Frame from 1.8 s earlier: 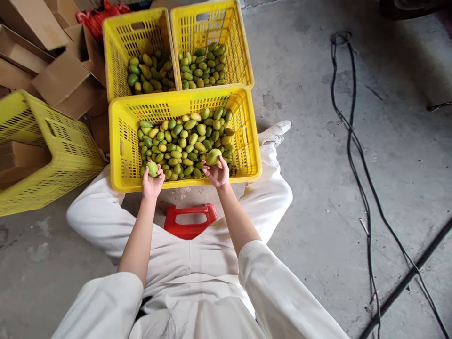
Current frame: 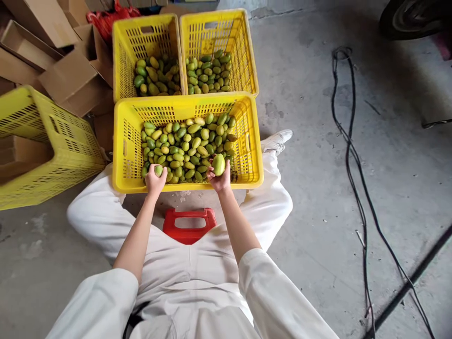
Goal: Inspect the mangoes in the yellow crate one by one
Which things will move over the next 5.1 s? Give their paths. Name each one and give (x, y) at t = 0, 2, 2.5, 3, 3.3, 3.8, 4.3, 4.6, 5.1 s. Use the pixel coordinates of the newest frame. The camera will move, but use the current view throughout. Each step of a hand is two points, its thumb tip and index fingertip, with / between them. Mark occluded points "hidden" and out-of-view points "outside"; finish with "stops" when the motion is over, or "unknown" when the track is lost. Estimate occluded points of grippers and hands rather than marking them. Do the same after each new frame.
small green mango: (158, 170) (205, 58) hidden hidden hidden hidden hidden hidden hidden
left hand: (165, 168)/(161, 169) (180, 45)/(195, 60) (155, 155)/(153, 153) (155, 183)/(152, 181) (149, 179)/(147, 173) (149, 180)/(149, 175) (153, 178)/(149, 177) (154, 180)/(150, 179) (158, 177)/(153, 178)
right hand: (223, 158)/(215, 156) (205, 170)/(205, 166) (205, 172)/(206, 167) (208, 179)/(207, 181) (207, 155)/(203, 149) (209, 159)/(205, 154) (194, 170)/(193, 171) (197, 178)/(194, 176) (183, 181)/(183, 176)

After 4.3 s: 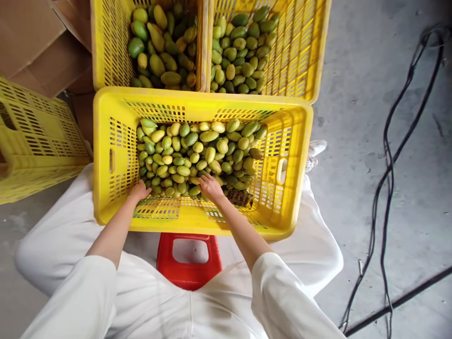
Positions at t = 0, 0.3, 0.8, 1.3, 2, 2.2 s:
left hand: (150, 188)/(145, 183) (151, 190)/(146, 186) (155, 187)/(150, 185) (156, 191)/(153, 186) (162, 192)/(160, 187) unknown
right hand: (199, 183)/(199, 183) (203, 194)/(199, 189) (185, 194)/(186, 188) (175, 196)/(172, 185) (182, 200)/(177, 190) unknown

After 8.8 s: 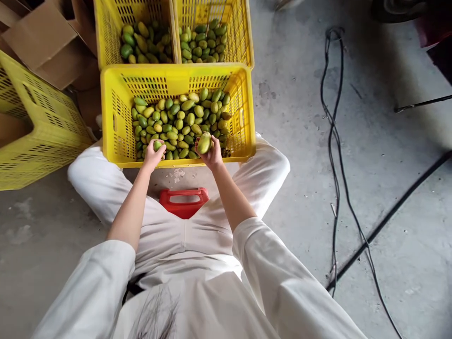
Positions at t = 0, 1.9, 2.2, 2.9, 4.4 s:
left hand: (167, 145)/(161, 144) (159, 138)/(158, 142) (169, 145)/(155, 142) (160, 139)/(150, 142) (166, 144)/(154, 143)

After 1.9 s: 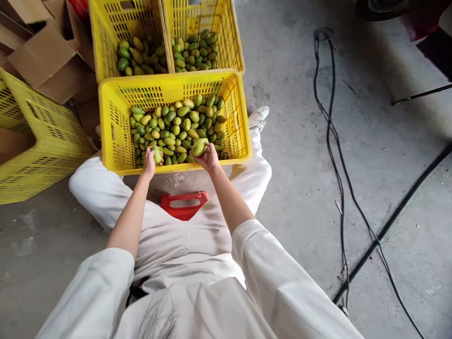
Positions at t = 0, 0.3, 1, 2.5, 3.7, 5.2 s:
left hand: (156, 145)/(156, 149) (166, 151)/(153, 149) (158, 146)/(148, 149) (163, 150)/(152, 150) (160, 144)/(151, 148) (153, 144)/(146, 151)

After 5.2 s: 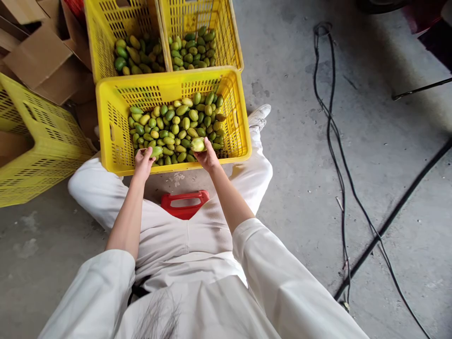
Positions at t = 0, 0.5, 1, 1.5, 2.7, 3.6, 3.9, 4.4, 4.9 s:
small green mango: (155, 152) (144, 154) (142, 156) (145, 149) (136, 154) (135, 150) (136, 153) (149, 153) (149, 151)
left hand: (152, 144)/(145, 151) (137, 139)/(142, 150) (144, 144)/(142, 150) (144, 141)/(143, 147) (127, 141)/(134, 144) (126, 144)/(135, 150) (127, 143)/(135, 150) (152, 146)/(146, 148) (149, 144)/(144, 148)
right hand: (201, 135)/(199, 139) (203, 136)/(199, 139) (205, 132)/(199, 139) (203, 135)/(198, 136) (204, 138)/(200, 138) (209, 136)/(202, 138) (211, 135)/(202, 139) (208, 137)/(203, 136) (203, 135)/(201, 138)

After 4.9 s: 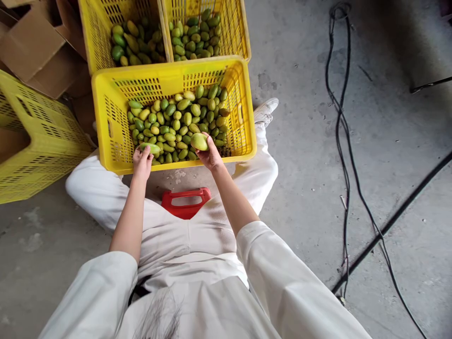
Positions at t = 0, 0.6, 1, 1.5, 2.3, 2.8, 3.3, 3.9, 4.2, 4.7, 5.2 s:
small green mango: (149, 149) (142, 152) (144, 148) (140, 153) (143, 152) (138, 154) (142, 153) (145, 156) (144, 156) (142, 158) (144, 153)
plump yellow-green mango: (200, 142) (204, 142) (205, 143) (207, 141) (202, 143) (203, 142) (203, 146) (205, 150) (206, 147) stops
left hand: (149, 142)/(144, 146) (135, 143)/(139, 143) (137, 138)/(139, 149) (129, 139)/(138, 148) (133, 143)/(138, 146) (130, 149)/(134, 139) (144, 146)/(141, 147) (142, 142)/(141, 150) (139, 143)/(139, 148) (145, 143)/(140, 151) (139, 142)/(141, 143)

